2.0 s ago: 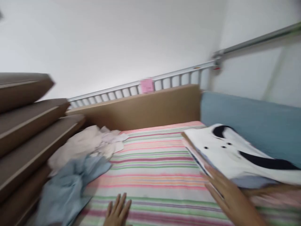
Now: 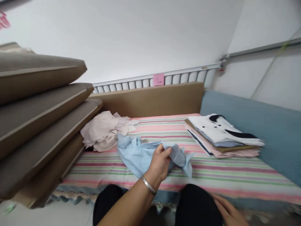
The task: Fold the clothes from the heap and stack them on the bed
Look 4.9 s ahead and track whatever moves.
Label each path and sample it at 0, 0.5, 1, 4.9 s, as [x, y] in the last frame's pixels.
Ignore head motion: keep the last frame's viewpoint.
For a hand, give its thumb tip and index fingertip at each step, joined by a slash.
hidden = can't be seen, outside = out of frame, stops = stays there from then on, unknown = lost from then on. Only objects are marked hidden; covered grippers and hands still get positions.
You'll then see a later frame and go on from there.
light blue shirt: [146, 157] [152, 175] [148, 175] [153, 116]
left hand: [173, 149]/[172, 146] [150, 217]/[153, 206] [139, 200]/[136, 182] [160, 136]/[167, 149]
right hand: [210, 194]/[207, 189] [183, 192]/[173, 180] [185, 193]/[174, 185] unknown

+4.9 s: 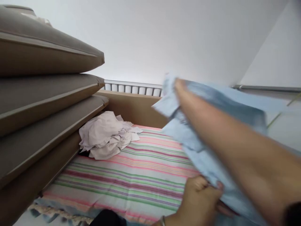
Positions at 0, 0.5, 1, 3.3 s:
light blue shirt: [212, 144] [145, 166] [157, 175] [163, 139]
left hand: [231, 182]/[231, 201] [160, 187]/[158, 194] outside unknown

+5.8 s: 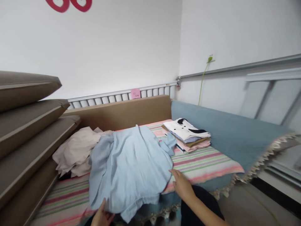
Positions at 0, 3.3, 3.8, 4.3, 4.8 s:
light blue shirt: [132, 168] hidden [139, 185] [144, 191] [141, 188]

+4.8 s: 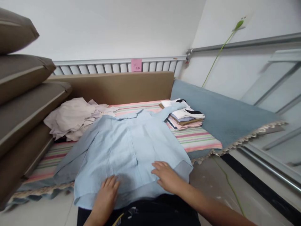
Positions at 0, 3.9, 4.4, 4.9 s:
light blue shirt: [132, 154] [141, 134] [134, 135] [132, 134]
left hand: [113, 191]/[120, 183] [134, 116]/[132, 113] [119, 123]/[117, 120] [115, 123]/[112, 120]

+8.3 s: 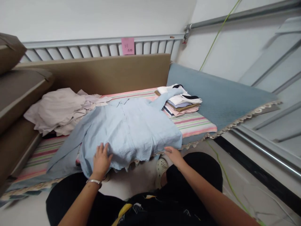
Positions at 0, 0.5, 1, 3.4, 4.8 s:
light blue shirt: [127, 132] [126, 131] [128, 131] [128, 130] [122, 136]
left hand: [109, 153]/[106, 144] [125, 176]/[126, 165] [142, 167]/[142, 152] [119, 127]/[118, 121] [87, 161]/[81, 159]
right hand: [164, 151]/[163, 148] [145, 159]/[147, 159] [147, 156]/[148, 158] [151, 162]/[151, 165] [178, 136]/[180, 137]

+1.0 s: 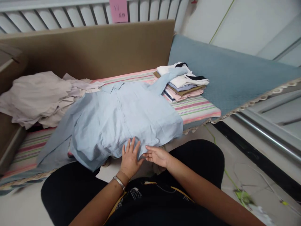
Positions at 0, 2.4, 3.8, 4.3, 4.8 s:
light blue shirt: [123, 121] [122, 119] [117, 126] [119, 125] [120, 125]
left hand: [139, 156]/[139, 142] [113, 116]/[111, 110] [80, 153]/[75, 151] unknown
right hand: [145, 145]/[145, 148] [148, 155]/[149, 156] [179, 123]/[181, 123] unknown

